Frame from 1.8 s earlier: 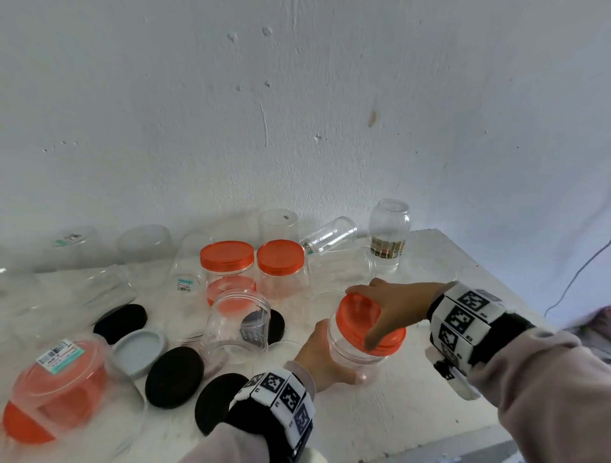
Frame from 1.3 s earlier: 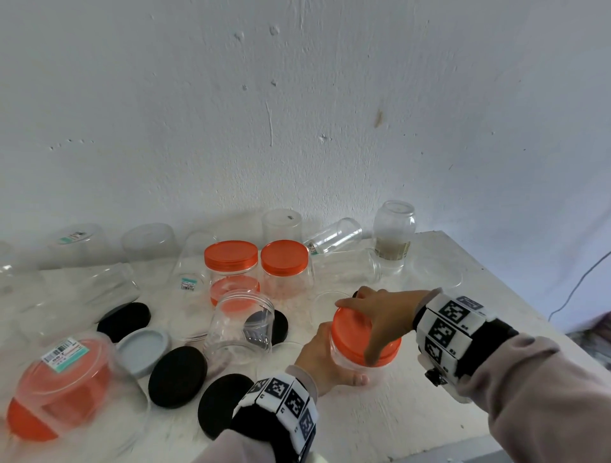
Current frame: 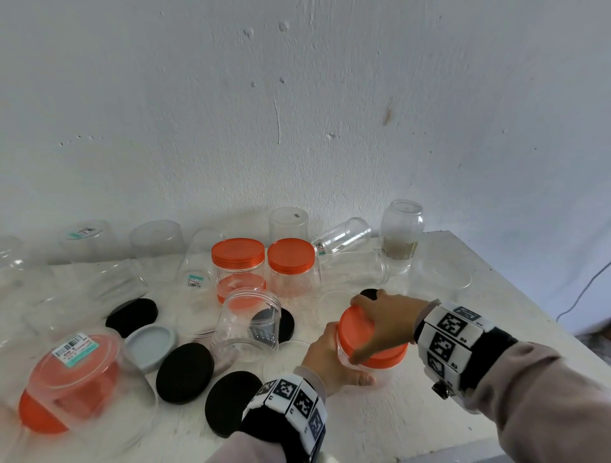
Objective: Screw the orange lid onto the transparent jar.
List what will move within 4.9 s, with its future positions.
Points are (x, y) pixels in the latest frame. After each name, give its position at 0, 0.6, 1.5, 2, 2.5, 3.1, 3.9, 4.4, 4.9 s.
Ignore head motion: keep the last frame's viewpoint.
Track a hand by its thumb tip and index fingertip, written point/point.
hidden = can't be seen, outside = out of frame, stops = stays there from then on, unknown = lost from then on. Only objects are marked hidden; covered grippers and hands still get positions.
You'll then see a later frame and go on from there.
right hand: (347, 364)/(348, 305) (345, 359)/(355, 307) (376, 376)/(340, 312) (358, 371)/(343, 306) (373, 373)/(334, 317) (378, 376)/(331, 321) (339, 357)/(348, 305) (346, 359)/(345, 303) (353, 367)/(340, 307)

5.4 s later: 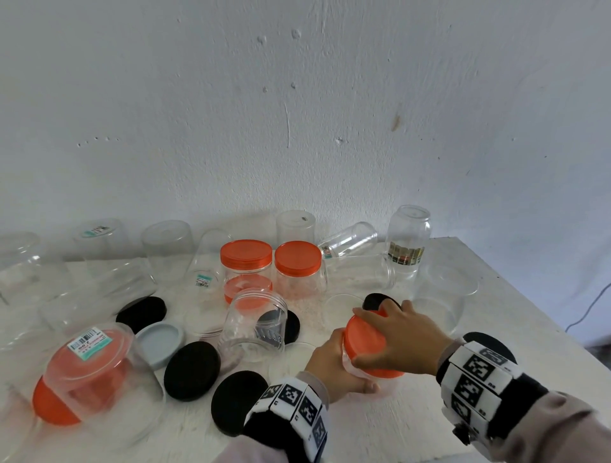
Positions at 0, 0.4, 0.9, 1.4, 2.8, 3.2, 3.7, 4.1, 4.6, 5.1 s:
orange screw lid: (376, 345) (373, 343) (372, 344) (303, 216) (245, 234) stops
short transparent jar: (372, 378) (371, 379) (367, 375) (296, 232) hidden hidden hidden hidden hidden hidden
short wide transparent jar: (255, 324) (255, 324) (258, 320) (246, 317) (8, 290) outside outside outside outside outside
tall transparent jar with sticker: (105, 386) (105, 386) (105, 386) (105, 386) (105, 386) (105, 386) (108, 382) (236, 309) (307, 303) (294, 308)
left hand: (381, 385)/(353, 328) (361, 362)/(348, 321) (275, 321)/(226, 290) (257, 320)/(217, 289) outside outside outside outside outside outside
right hand: (350, 359)/(352, 306) (348, 356)/(354, 304) (357, 374)/(351, 304) (290, 240)/(304, 187) (200, 237)/(208, 214) (88, 316)/(97, 306) (67, 407)/(43, 353) (202, 317)/(201, 277) (286, 290)/(291, 263) (220, 290)/(234, 253)

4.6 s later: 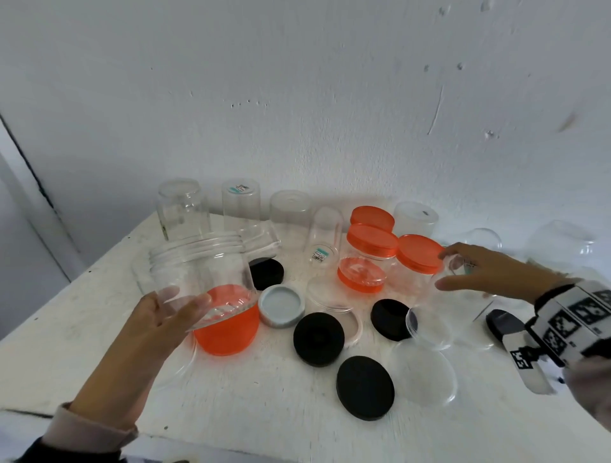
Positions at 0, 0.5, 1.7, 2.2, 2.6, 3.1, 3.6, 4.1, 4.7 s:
short wide transparent jar: (203, 279) (181, 277) (229, 312) (268, 345) (266, 368) stops
orange screw lid: (227, 312) (227, 312) (295, 275) (297, 294) (272, 334) stops
tall transparent jar with sticker: (439, 304) (438, 307) (467, 289) stops
left hand: (200, 308)/(188, 279) (171, 306)/(175, 285) (250, 356)/(216, 293) (277, 388)/(250, 318) (291, 390)/(263, 318) (290, 387)/(253, 324) (289, 385)/(254, 323) (293, 380)/(254, 326) (294, 380)/(253, 325)
right hand: (434, 287)/(435, 259) (373, 272)/(379, 237) (284, 305)/(298, 249) (287, 324)/(275, 258) (269, 370)/(236, 303) (250, 372)/(250, 299) (260, 375)/(238, 307) (250, 373)/(257, 302) (252, 371)/(257, 298)

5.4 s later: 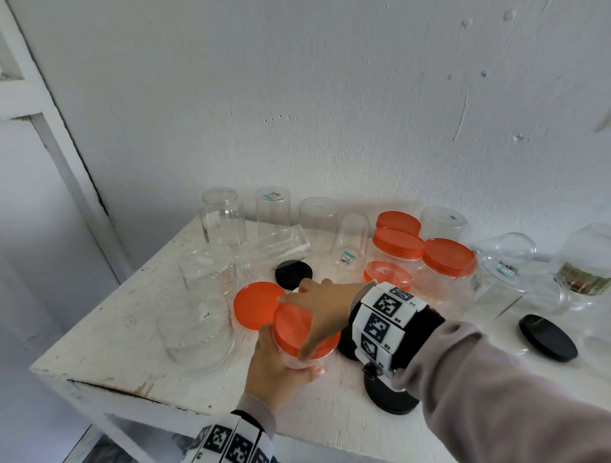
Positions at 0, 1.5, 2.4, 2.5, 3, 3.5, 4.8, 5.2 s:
short wide transparent jar: (302, 357) (302, 356) (302, 358) (302, 358) (302, 358) (303, 359) (309, 361) (339, 334)
orange screw lid: (305, 328) (307, 329) (308, 331) (307, 331) (309, 332) (310, 333) (318, 333) (357, 305)
tall transparent jar with sticker: (495, 290) (495, 290) (495, 290) (495, 290) (495, 290) (495, 290) (495, 290) (473, 300)
left hand: (323, 370)/(286, 320) (323, 368)/(282, 318) (323, 368)/(280, 320) (323, 367)/(281, 320) (323, 366)/(278, 319) (324, 365)/(278, 321) (327, 376)/(284, 318) (352, 355)/(308, 292)
right hand: (299, 361)/(278, 300) (303, 358)/(276, 292) (301, 361)/(279, 296) (299, 359)/(279, 298) (293, 359)/(282, 298) (290, 357)/(292, 299) (372, 292)/(368, 250) (481, 288)/(482, 258)

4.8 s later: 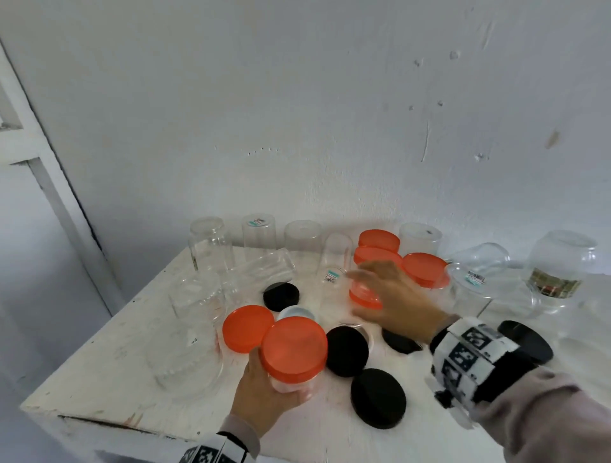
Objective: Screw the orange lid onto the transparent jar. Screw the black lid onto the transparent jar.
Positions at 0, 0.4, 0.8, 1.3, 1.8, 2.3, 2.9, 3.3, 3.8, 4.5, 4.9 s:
short wide transparent jar: (293, 379) (323, 350) (416, 320) (452, 309) (466, 323) (454, 329) stops
orange screw lid: (294, 348) (339, 319) (462, 290) (504, 283) (518, 296) (501, 301) stops
tall transparent jar with sticker: (465, 297) (451, 309) (482, 317) (595, 335) outside outside (569, 367) (549, 362) (531, 355) (548, 375) (561, 387)
black screw lid: (402, 339) (402, 339) (402, 339) (402, 339) (409, 334) (417, 329) (395, 308) (440, 290) (521, 281) (555, 318) (583, 341)
left hand: (312, 393)/(270, 339) (332, 369)/(291, 311) (415, 331)/(367, 280) (444, 323)/(398, 269) (461, 336)/(413, 292) (428, 344)/(404, 320) (416, 309)/(402, 291) (460, 282)/(438, 264) (541, 279)/(505, 251) (577, 336)/(542, 288) (599, 369)/(575, 309)
right hand: (349, 308)/(344, 268) (451, 297)/(451, 269) (483, 327)/(484, 269) (589, 363)/(608, 298) outside outside outside/(595, 359) (604, 411)/(559, 378) (529, 411)/(529, 358) (534, 405)/(527, 335) (534, 394)/(545, 330)

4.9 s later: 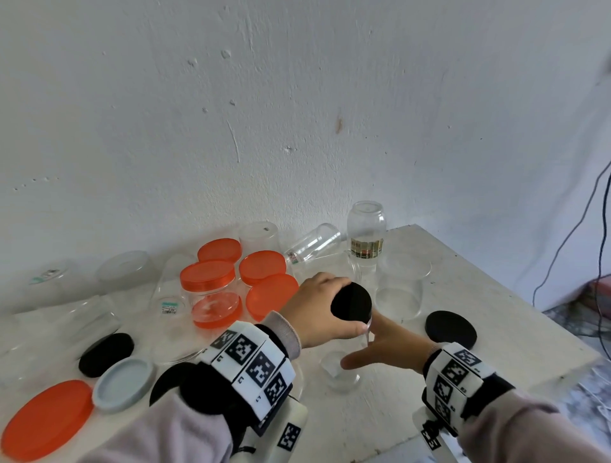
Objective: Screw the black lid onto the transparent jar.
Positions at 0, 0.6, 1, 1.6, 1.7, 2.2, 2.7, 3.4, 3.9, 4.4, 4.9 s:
black screw lid: (349, 305) (341, 308) (338, 307) (337, 310) stops
left hand: (366, 324)/(353, 274) (358, 340)/(324, 273) (363, 355)/(334, 297) (361, 354)/(331, 300) (362, 354)/(332, 302) (362, 355)/(332, 304) stops
right hand: (337, 362)/(339, 300) (361, 356)/(357, 280) (332, 334)/(310, 270) (340, 338)/(309, 293) (334, 339)/(312, 292) (335, 341)/(311, 289) (327, 340)/(312, 285) (324, 334)/(318, 293) (323, 331)/(314, 293) (333, 338)/(308, 294) (320, 336)/(309, 293)

